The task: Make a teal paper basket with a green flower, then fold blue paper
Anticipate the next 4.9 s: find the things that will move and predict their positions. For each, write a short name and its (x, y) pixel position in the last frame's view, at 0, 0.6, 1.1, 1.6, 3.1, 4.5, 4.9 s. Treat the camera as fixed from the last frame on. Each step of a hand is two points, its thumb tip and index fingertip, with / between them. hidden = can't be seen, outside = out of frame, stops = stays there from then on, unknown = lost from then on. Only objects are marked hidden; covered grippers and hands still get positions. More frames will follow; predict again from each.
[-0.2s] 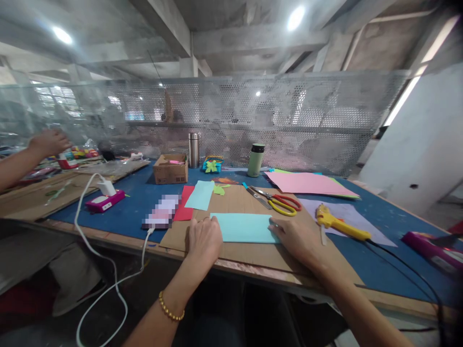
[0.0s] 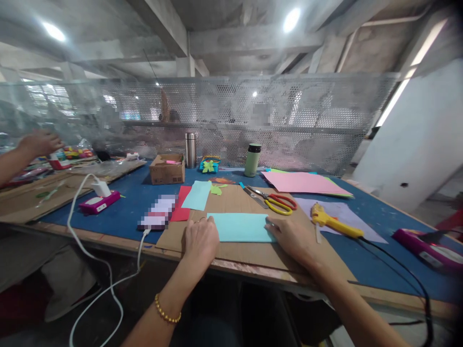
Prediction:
left hand: (207, 224)/(211, 223) (206, 225)/(210, 221) (205, 225)/(210, 224) (218, 224)/(227, 223) (251, 253)/(242, 227) (219, 246)/(212, 244) (232, 232)/(219, 228)
right hand: (269, 224)/(269, 227) (269, 224)/(271, 231) (269, 225)/(269, 228) (268, 226)/(270, 232) (251, 265)/(251, 236) (250, 271)/(251, 235) (248, 238)/(257, 244)

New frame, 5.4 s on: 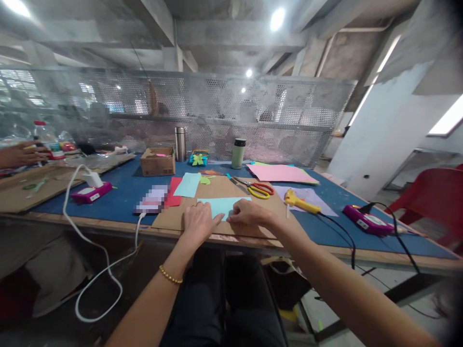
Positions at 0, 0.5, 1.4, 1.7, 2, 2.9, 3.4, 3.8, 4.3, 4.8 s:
left hand: (221, 213)/(208, 212) (223, 216)/(209, 212) (221, 227)/(212, 214) (219, 221)/(211, 215) (232, 212)/(220, 211) (215, 216)/(208, 211) (196, 214)/(191, 208) (194, 210)/(190, 208) (240, 234)/(236, 213) (239, 242)/(235, 212)
right hand: (230, 220)/(237, 220) (244, 220)/(253, 221) (242, 217)/(236, 212) (245, 219)/(236, 212) (244, 219)/(235, 213) (244, 218)/(235, 213) (245, 220)/(236, 210) (245, 219)/(235, 211) (240, 228)/(237, 218) (231, 233)/(231, 214)

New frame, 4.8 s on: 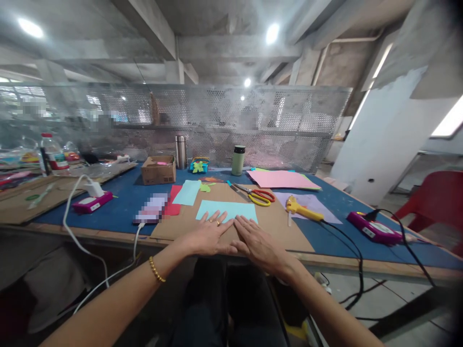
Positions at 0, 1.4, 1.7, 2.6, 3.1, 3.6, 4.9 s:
large light blue paper sheet: (226, 211) (225, 212) (226, 205) (230, 221) (228, 214) (229, 209) (229, 210)
left hand: (239, 251)/(234, 219) (242, 235)/(234, 223) (215, 209)/(208, 187) (194, 239)/(212, 227) (207, 234)/(213, 228) (208, 215)/(205, 219) (204, 216)/(202, 208)
right hand: (230, 242)/(230, 222) (239, 206)/(240, 204) (244, 197)/(242, 198) (266, 248)/(245, 236) (261, 238)/(245, 226) (259, 218)/(266, 232) (257, 220)/(262, 216)

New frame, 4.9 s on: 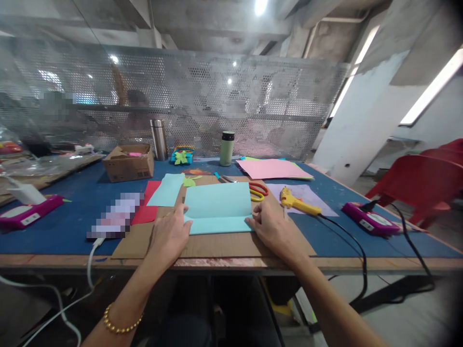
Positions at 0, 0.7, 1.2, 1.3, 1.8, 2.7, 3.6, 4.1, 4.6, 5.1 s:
left hand: (187, 220)/(185, 209) (184, 219)/(181, 207) (180, 219)/(180, 209) (181, 219)/(179, 209) (180, 218)/(178, 207) (186, 223)/(196, 227) (204, 229)/(220, 222) (207, 231)/(221, 218) (204, 229)/(222, 220) (203, 229)/(222, 220)
right hand: (251, 219)/(256, 214) (251, 218)/(256, 215) (251, 218)/(256, 215) (251, 218)/(255, 216) (251, 218)/(255, 215) (251, 219)/(251, 221) (250, 218)/(251, 220) (217, 245)/(219, 240) (243, 243)/(240, 244) (267, 238)/(264, 244)

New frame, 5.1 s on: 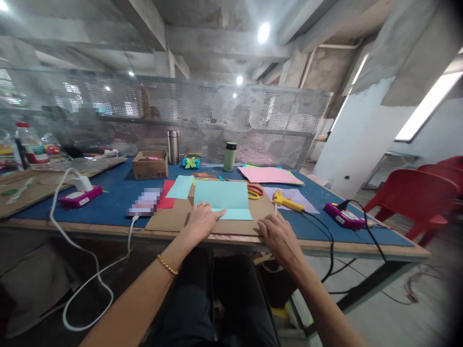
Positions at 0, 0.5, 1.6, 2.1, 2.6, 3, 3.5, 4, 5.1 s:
left hand: (210, 216)/(224, 211) (211, 214)/(221, 208) (214, 221)/(212, 222) (191, 218)/(187, 220) (213, 219)/(207, 220) (196, 219)/(190, 222) (181, 213)/(179, 217) (214, 231)/(209, 220) (214, 238)/(212, 218)
right hand: (258, 222)/(256, 229) (231, 229)/(229, 215) (231, 231)/(228, 215) (231, 230)/(229, 214) (230, 231)/(229, 214) (230, 230)/(230, 214) (230, 230)/(229, 214) (227, 231)/(227, 213) (252, 223)/(249, 224)

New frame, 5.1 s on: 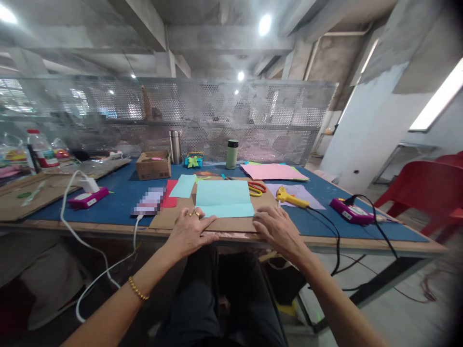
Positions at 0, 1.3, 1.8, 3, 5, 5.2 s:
large light blue paper sheet: (224, 199) (223, 198) (223, 198) (223, 198) (228, 199) (232, 207)
left hand: (217, 235)/(215, 216) (216, 235)/(214, 216) (219, 226)/(214, 220) (196, 218)/(192, 218) (237, 227)/(242, 208) (221, 228)/(230, 229)
right hand: (255, 220)/(252, 221) (258, 215)/(268, 217) (239, 213)/(243, 216) (239, 213)/(243, 215) unknown

